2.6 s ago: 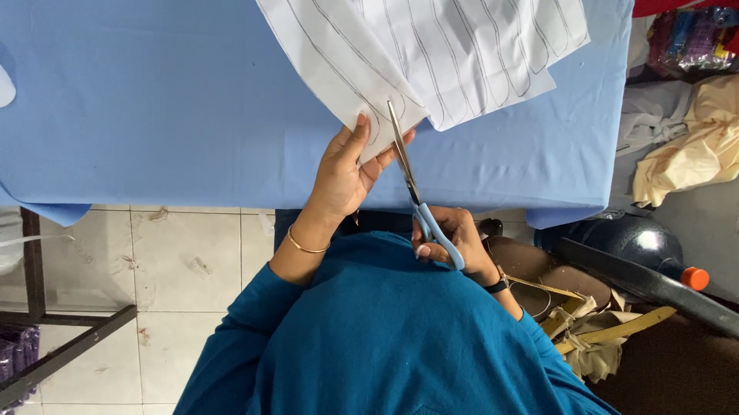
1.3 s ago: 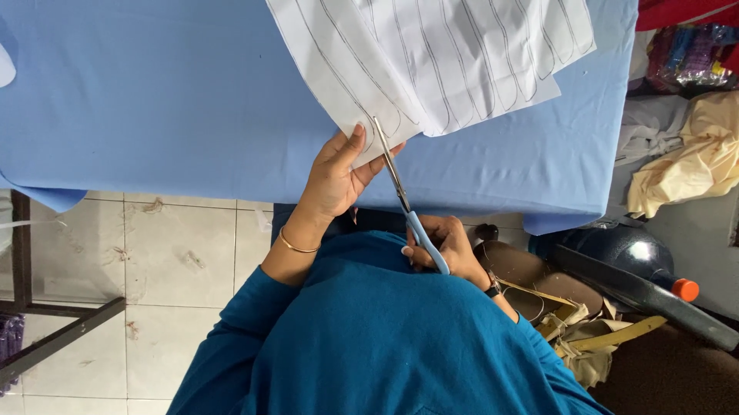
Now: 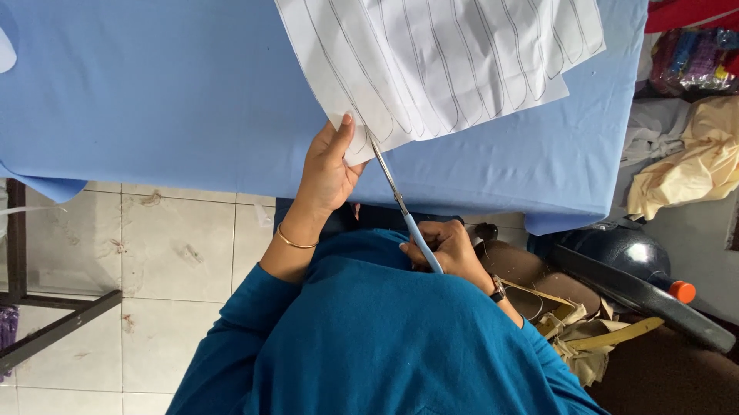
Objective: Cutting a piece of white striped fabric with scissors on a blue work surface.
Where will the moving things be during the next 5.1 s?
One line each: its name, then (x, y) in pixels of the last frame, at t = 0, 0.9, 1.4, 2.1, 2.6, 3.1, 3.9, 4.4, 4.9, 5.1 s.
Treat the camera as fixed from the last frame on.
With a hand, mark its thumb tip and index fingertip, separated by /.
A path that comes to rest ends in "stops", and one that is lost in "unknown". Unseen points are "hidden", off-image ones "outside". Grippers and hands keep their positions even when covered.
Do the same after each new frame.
left hand: (346, 113)/(363, 98) (353, 131)/(369, 119) (355, 128)/(370, 124) (348, 136)/(327, 91) (345, 129)/(334, 90) (347, 134)/(327, 84) (346, 137)/(326, 83) (344, 138)/(325, 84) (351, 145)/(331, 91) (353, 145)/(331, 91)

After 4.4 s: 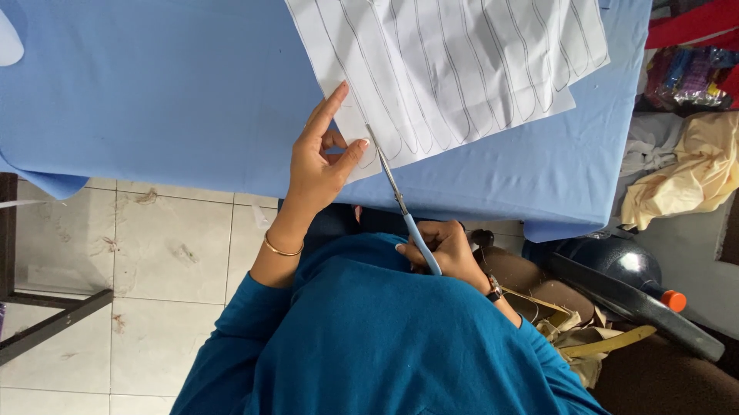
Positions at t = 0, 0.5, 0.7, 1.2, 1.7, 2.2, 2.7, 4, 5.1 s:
left hand: (356, 141)/(340, 87) (363, 148)/(345, 95) (364, 148)/(345, 94) (363, 149)/(344, 96) (362, 152)/(345, 99) (362, 152)/(344, 98) (360, 154)/(342, 101) (365, 161)/(341, 104) (366, 167)/(341, 110)
right hand: (397, 247)/(410, 260) (398, 246)/(411, 254) (402, 248)/(414, 257) (398, 246)/(411, 258) (398, 247)/(411, 261) (395, 248)/(408, 261) (393, 247)/(406, 259) (389, 245)/(402, 254) (384, 240)/(395, 252)

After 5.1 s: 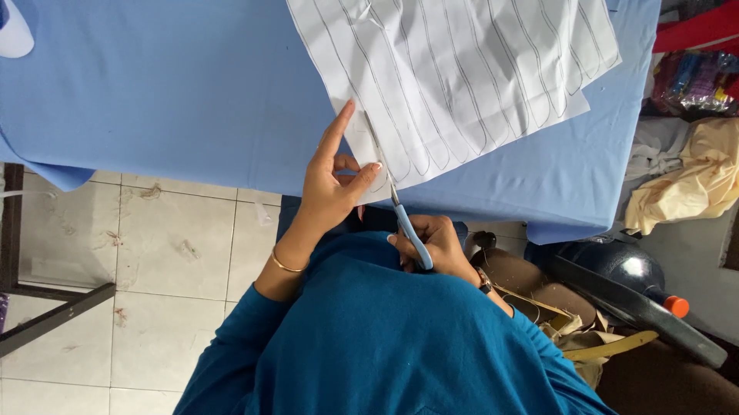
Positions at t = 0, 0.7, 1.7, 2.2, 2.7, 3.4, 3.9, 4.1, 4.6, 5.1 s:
scissors with light blue handles: (395, 195) (395, 195) (413, 214) (434, 225) (449, 219) (436, 216) (406, 198) (397, 187) (393, 177) (388, 178)
left hand: (372, 165)/(348, 107) (354, 119)/(325, 64) (344, 121)/(316, 70) (344, 119)/(316, 70) (340, 122)/(342, 83) (352, 131)/(339, 87) (359, 139)/(342, 90) (363, 140)/(344, 90) (366, 140)/(346, 85) (372, 146)/(349, 84)
right hand: (388, 238)/(399, 251) (389, 244)/(409, 252) (430, 267)/(450, 264) (452, 275)/(467, 272) (460, 267)/(474, 270) (443, 264)/(458, 267) (418, 243)/(429, 250) (404, 232)/(413, 239) (389, 222)/(399, 230) (383, 223)/(395, 232)

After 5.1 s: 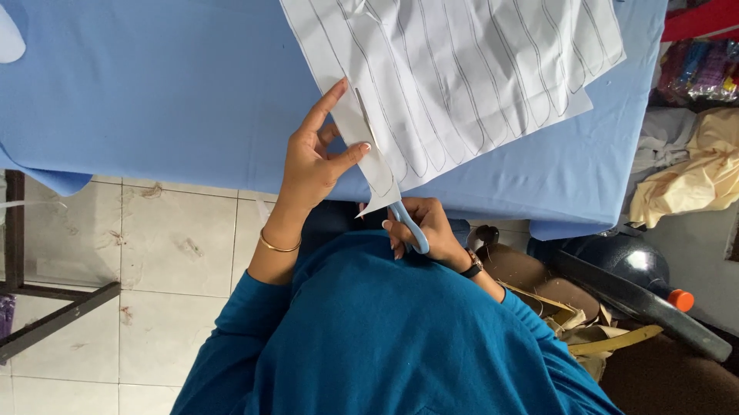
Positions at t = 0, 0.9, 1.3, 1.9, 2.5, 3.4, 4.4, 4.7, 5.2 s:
scissors with light blue handles: (387, 179) (384, 181) (384, 181) (382, 178) (381, 176) (380, 172) (382, 164) stops
left hand: (369, 148)/(345, 85) (364, 150)/(339, 84) (363, 150)/(338, 85) (363, 151)/(334, 83) (344, 98)/(318, 40) (351, 109)/(311, 54) (353, 118)/(315, 58) (354, 117)/(314, 59) (354, 124)/(314, 66)
right hand: (383, 225)/(394, 233) (383, 225)/(392, 236) (380, 227)/(391, 236) (379, 220)/(387, 230) (377, 223)/(400, 237) (375, 217)/(394, 230) (379, 208)/(396, 221) (374, 209)/(391, 222) (382, 210)/(402, 222)

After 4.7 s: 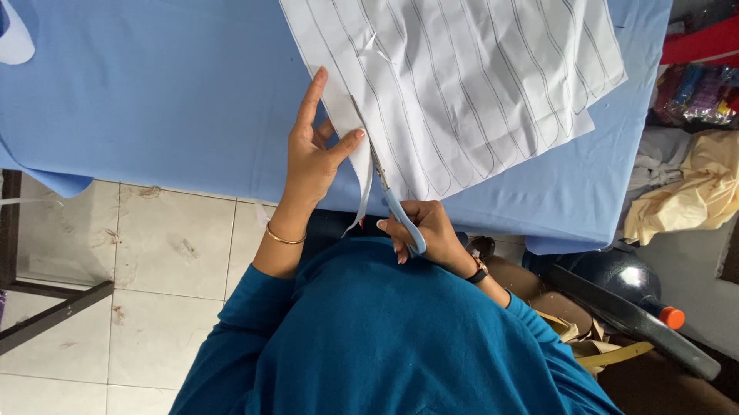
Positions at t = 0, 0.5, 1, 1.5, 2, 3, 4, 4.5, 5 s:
scissors with light blue handles: (383, 182) (386, 178) (381, 178) (378, 171) (376, 171) (373, 162) (367, 148) (367, 147) (377, 154)
white fabric with drawn stripes: (453, 86) (451, 87) (450, 84) (451, 82) (446, 75) (444, 74) (443, 71) (443, 70) (447, 66)
left hand: (361, 132)/(325, 74) (361, 139)/(324, 81) (358, 130)/(322, 67) (343, 102)/(309, 46) (343, 107)/(307, 48) (345, 111)/(309, 49) (344, 112)/(308, 50) (325, 76)/(292, 22) (340, 74)/outside
right hand: (377, 223)/(394, 236) (386, 224)/(405, 236) (375, 222)/(392, 233) (376, 219)/(391, 228) (369, 215)/(386, 226) (366, 206)/(380, 216) (358, 187)/(374, 202) (359, 190)/(374, 203) (370, 204)/(384, 210)

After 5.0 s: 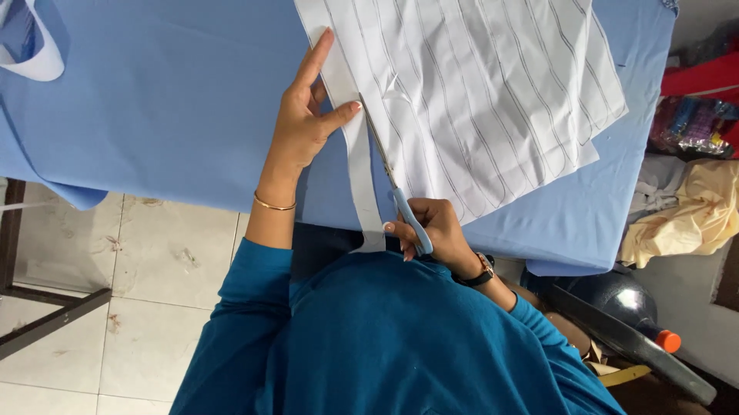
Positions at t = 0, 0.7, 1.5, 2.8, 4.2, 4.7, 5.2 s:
left hand: (361, 103)/(330, 35) (364, 110)/(329, 35) (370, 119)/(332, 39) (352, 80)/outside (364, 111)/(309, 13) (372, 122)/(315, 24) (370, 126)/(316, 27)

